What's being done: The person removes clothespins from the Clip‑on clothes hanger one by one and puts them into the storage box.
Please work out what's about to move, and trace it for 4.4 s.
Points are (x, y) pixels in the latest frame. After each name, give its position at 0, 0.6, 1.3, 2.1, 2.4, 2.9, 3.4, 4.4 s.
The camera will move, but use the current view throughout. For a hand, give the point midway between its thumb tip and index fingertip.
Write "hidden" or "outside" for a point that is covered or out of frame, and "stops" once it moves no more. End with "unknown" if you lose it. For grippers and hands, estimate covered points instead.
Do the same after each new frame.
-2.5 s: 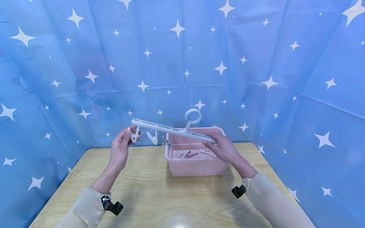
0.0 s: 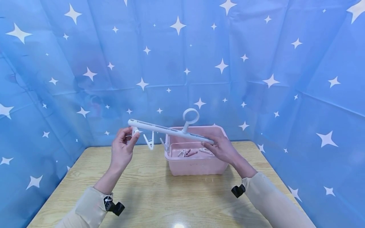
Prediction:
white clip-on clothes hanger: (174, 132) (175, 131) (178, 126) stops
white clothespin: (135, 132) (138, 130) (142, 129) (155, 132) (161, 137) (165, 137) (169, 139) hidden
white clothespin: (150, 141) (152, 141) (154, 133) stops
gray-green clothespin: (165, 143) (167, 141) (169, 135) stops
left hand: (142, 131) (143, 132) (148, 133) (162, 138) (166, 141) (171, 142) (174, 144) (172, 139)

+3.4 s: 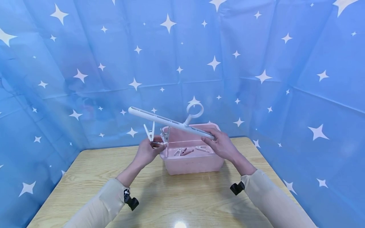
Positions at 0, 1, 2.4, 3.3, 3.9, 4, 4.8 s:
left hand: (169, 144) (166, 139) (152, 130) stops

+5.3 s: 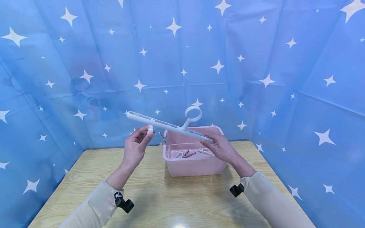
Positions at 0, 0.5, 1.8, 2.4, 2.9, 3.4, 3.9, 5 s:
white clothespin: (151, 131) (152, 131) (156, 131) (161, 133) (166, 135) (168, 138) (169, 142) hidden
left hand: (156, 131) (157, 131) (162, 134) (168, 137) (171, 140) (172, 141) (173, 144) (170, 137)

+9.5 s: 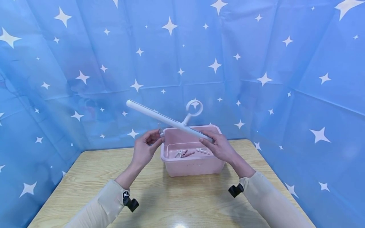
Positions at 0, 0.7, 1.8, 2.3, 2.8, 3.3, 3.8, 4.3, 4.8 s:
white clip-on clothes hanger: (172, 122) (172, 123) (173, 124) (173, 124) (171, 126) (171, 127) (170, 127) (169, 128) (164, 135)
gray-green clothespin: (161, 132) (167, 135) (172, 142) (177, 153) hidden hidden hidden hidden hidden
left hand: (168, 136) (172, 139) (176, 146) (178, 148) (172, 142) (166, 139) (161, 137) (157, 134) (157, 135)
right hand: (203, 136) (203, 137) (205, 138) (205, 138) (203, 138) (202, 139) (202, 139) (201, 140) (197, 144)

